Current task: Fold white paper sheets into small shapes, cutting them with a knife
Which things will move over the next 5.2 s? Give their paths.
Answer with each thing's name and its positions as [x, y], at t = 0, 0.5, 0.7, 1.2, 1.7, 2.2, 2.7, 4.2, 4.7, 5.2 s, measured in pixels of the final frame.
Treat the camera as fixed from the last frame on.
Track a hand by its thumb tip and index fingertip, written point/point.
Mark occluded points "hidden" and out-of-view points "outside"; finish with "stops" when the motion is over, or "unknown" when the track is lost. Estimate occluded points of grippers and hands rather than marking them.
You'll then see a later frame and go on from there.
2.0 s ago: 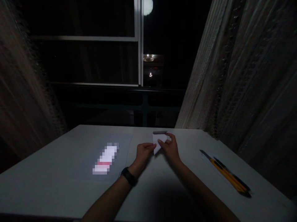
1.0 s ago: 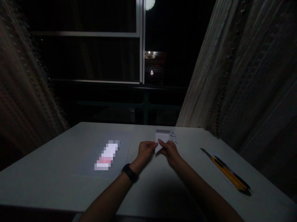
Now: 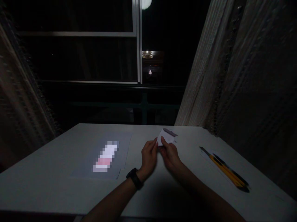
folded white paper: [165, 138] [165, 138] [165, 138] [164, 138] [162, 138] [159, 138] [154, 136] [163, 140] [167, 137] [168, 137]
left hand: [157, 144]/[159, 138] [158, 145]/[160, 140] [157, 145]/[160, 140] [158, 145]/[158, 140] [159, 144]/[158, 147] [160, 144]/[159, 150] [155, 142]/[156, 146] [160, 145]/[159, 150] [157, 144]/[159, 140] [157, 144]/[159, 140]
right hand: [162, 138]/[162, 141] [162, 138]/[161, 142] [162, 138]/[161, 143] [160, 139]/[162, 144] [160, 139]/[160, 143] [161, 138]/[164, 143] [155, 144]/[155, 149] [161, 140]/[162, 138] [165, 137]/[165, 137] [161, 139]/[162, 139]

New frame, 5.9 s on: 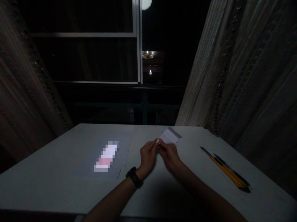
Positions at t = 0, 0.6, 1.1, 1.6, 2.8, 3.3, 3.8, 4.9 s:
folded white paper: [169, 136] [171, 135] [170, 135] [168, 135] [167, 133] [166, 133] [166, 133] [163, 134]
left hand: [158, 144]/[160, 140] [158, 144]/[157, 140] [158, 144]/[159, 142] [156, 143]/[157, 141] [156, 141]/[156, 138] [155, 140]/[153, 137] [156, 141]/[155, 137] [159, 143]/[158, 148]
right hand: [160, 140]/[160, 140] [162, 138]/[162, 139] [162, 138]/[162, 140] [162, 138]/[162, 138] [163, 134]/[164, 135] [163, 133]/[163, 134] [163, 133]/[164, 134] [160, 132]/[161, 134]

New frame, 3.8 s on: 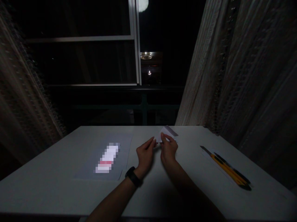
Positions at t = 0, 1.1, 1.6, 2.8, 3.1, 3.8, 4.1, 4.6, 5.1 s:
left hand: [156, 141]/[154, 138] [158, 143]/[157, 148] [159, 143]/[159, 148] [160, 146]/[159, 153] [159, 146]/[158, 153] [159, 146]/[159, 152] [159, 147]/[159, 153] [162, 146]/[157, 152] [165, 150]/[163, 152]

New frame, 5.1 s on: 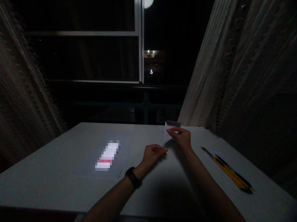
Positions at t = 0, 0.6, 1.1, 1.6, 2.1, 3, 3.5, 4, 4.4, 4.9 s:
folded white paper: [170, 132] [165, 135] [164, 135] [165, 133] [165, 133] [157, 135] [155, 134] [159, 134] [161, 136] [161, 136]
left hand: [168, 150]/[165, 152] [165, 146]/[167, 152] stops
right hand: [167, 130]/[169, 130] [163, 134]/[165, 135] [162, 135]/[163, 133] [162, 141]/[163, 146] [163, 140]/[163, 147] [157, 148]/[158, 153] [157, 146]/[158, 153] [159, 146]/[161, 150] [160, 145]/[163, 149] [161, 145]/[163, 148]

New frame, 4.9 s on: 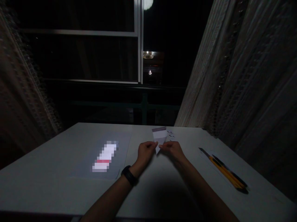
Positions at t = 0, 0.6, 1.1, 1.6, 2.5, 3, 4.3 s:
folded white paper: [160, 137] [165, 138] [167, 139] [167, 140] [163, 140] [161, 143] [158, 143]
left hand: [158, 143]/[158, 146] [156, 143]/[158, 139] [157, 144]/[159, 140] [158, 145]/[160, 141] [163, 146]/[161, 144] [163, 147]/[160, 146] [154, 140]/[156, 139]
right hand: [159, 146]/[161, 149] [158, 145]/[158, 147] [158, 146]/[161, 149] [160, 146]/[161, 146] [164, 146]/[167, 150] [177, 143]/[178, 140] [166, 144]/[160, 144]

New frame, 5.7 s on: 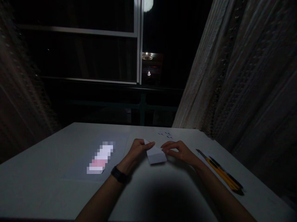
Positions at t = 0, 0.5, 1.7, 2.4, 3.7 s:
folded white paper: [155, 154] [165, 159] [153, 149] [157, 146] [154, 147]
left hand: [155, 143]/[154, 147] [156, 151]/[155, 152] [153, 142]/[157, 152] [153, 141]/[155, 151] [154, 146]/[153, 145]
right hand: [165, 152]/[162, 152] [167, 152]/[167, 155] [156, 151]/[154, 152] [163, 140]/[168, 128] [157, 150]/[161, 141]

